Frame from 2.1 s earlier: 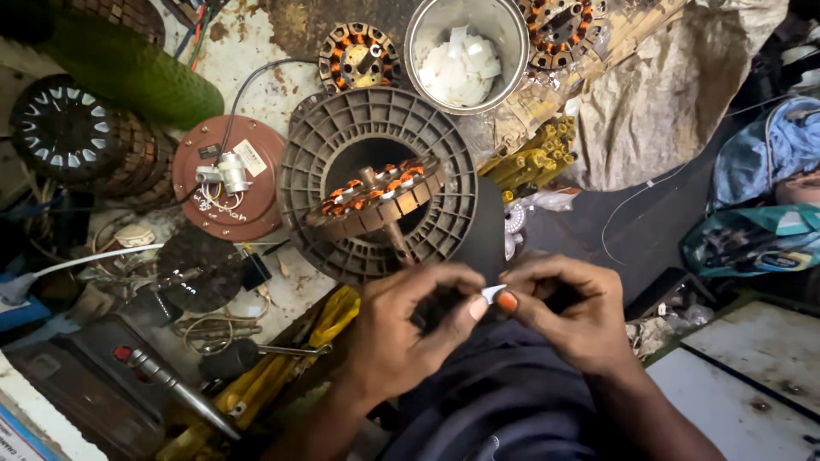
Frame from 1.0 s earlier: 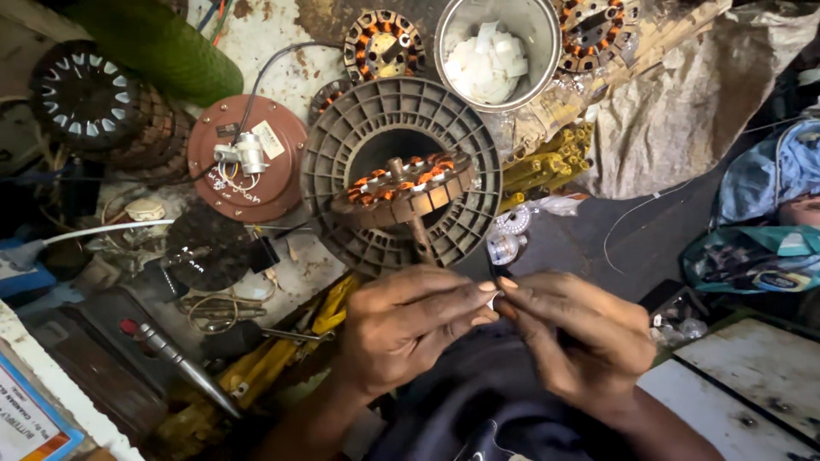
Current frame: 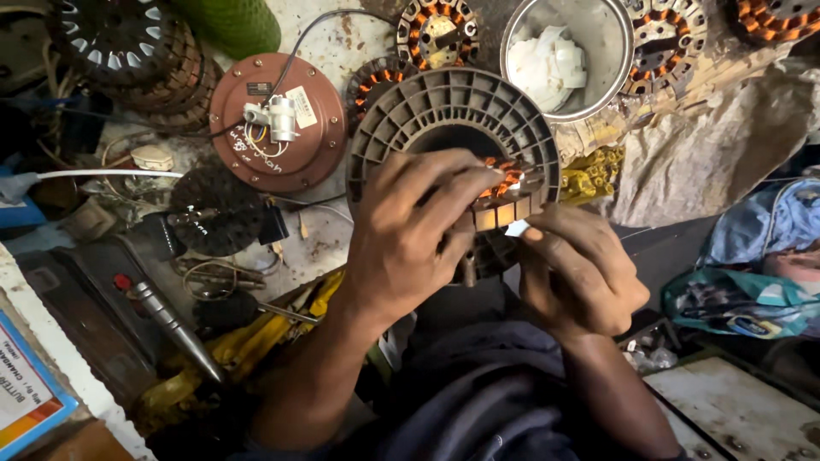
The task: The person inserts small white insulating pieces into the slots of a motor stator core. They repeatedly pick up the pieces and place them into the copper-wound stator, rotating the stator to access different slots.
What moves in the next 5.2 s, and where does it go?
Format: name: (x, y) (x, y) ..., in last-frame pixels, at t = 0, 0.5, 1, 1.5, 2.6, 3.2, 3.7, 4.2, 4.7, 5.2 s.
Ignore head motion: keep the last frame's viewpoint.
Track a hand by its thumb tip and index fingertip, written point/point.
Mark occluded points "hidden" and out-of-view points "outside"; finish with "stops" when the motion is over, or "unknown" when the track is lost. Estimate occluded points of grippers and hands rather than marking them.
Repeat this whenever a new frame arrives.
small white insulating piece: (516, 229) (507, 229) (497, 232) (497, 234) (489, 233) hidden hidden (488, 237) (478, 239) hidden
left hand: (466, 212)/(494, 167) (477, 205)/(500, 178) (460, 206)/(490, 185) (464, 235)/(492, 179) (468, 242)/(495, 174) (435, 214)/(493, 166) (435, 225)/(494, 176) (493, 256)/(488, 178) (485, 258)/(480, 183) (464, 240)/(477, 179)
right hand: (525, 222)/(542, 230) (520, 221)/(534, 227) (512, 223)/(524, 227) (502, 233)/(524, 228) (487, 244)/(507, 231) (488, 258)/(492, 227) (493, 268)/(492, 239) (508, 229)/(522, 175) (496, 234)/(508, 193) (501, 259)/(490, 241)

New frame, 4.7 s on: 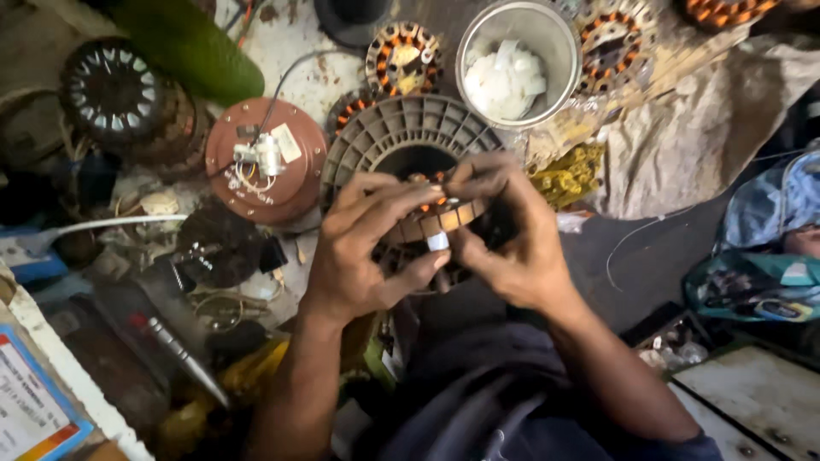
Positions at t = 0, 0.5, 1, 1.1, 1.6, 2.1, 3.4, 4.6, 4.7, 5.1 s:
copper-wound stator with shaft: (427, 211) (427, 208) (418, 198) (421, 197) (426, 201) (422, 194) (426, 196) (427, 211) (425, 209) (432, 216)
small bunch of white insulating pieces: hidden hidden hidden hidden hidden hidden outside (513, 130) (510, 132) (507, 151)
left hand: (444, 258)/(430, 190) (421, 243)/(426, 187) (415, 230)/(410, 178) (413, 227)/(407, 178) (417, 234)/(411, 182) (417, 234)/(402, 183) (418, 234)/(405, 186) (417, 242)/(392, 194) (418, 240)/(393, 193) (416, 250)/(386, 194)
right hand: (457, 236)/(460, 197) (465, 259)/(446, 241) (539, 189)/(536, 169) (500, 185)/(496, 158) (507, 184)/(506, 176) (558, 65)/(560, 47) (509, 29)/(518, 41) (517, 132)/(516, 134) (516, 131)/(517, 134) (531, 132)/(534, 127)

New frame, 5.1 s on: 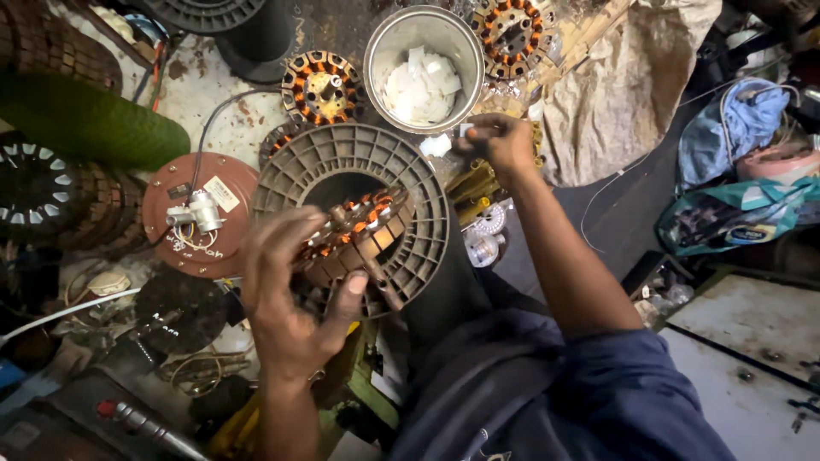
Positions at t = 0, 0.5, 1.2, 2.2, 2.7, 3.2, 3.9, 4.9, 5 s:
small white insulating piece: (465, 129) (490, 263) (485, 317) (471, 319) (459, 304) (397, 250) (375, 252) stops
left hand: (353, 273)/(310, 226) (458, 328)/(446, 296) (474, 328)/(471, 312) (461, 335)/(459, 309) (457, 351)/(427, 320) (371, 250)/(351, 214) (367, 245)/(354, 217) (369, 257)/(355, 223) (369, 256)/(354, 222)
right hand: (467, 128)/(469, 123) (510, 269)/(502, 248) (499, 322)/(502, 306) (488, 320)/(486, 298) (471, 296)/(465, 282) (405, 253)/(417, 246) (393, 247)/(389, 243) stops

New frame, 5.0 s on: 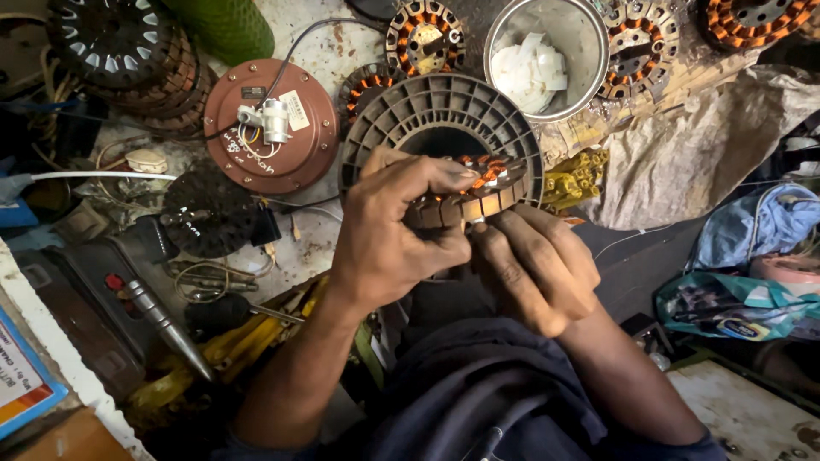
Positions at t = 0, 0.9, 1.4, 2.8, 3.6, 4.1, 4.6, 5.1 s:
copper-wound stator with shaft: (461, 193) (465, 197) (459, 196) (460, 200) (454, 200) (445, 201) (460, 208) (462, 202)
small white insulating piece: (477, 222) (475, 224) (474, 225) hidden hidden (458, 227) (470, 231) (471, 228)
left hand: (453, 226)/(456, 186) (454, 227)/(455, 194) (457, 224)/(451, 188) (456, 228)/(461, 190) (450, 247)/(453, 197) (431, 240)/(435, 188) (479, 251)/(444, 195) (462, 238)/(448, 183)
right hand: (485, 225)/(494, 219) (474, 227)/(483, 218) (480, 237)/(490, 227) (484, 248)/(478, 225) (482, 252)/(457, 231) (492, 222)/(509, 188) (486, 223)/(494, 195) (489, 233)/(504, 214)

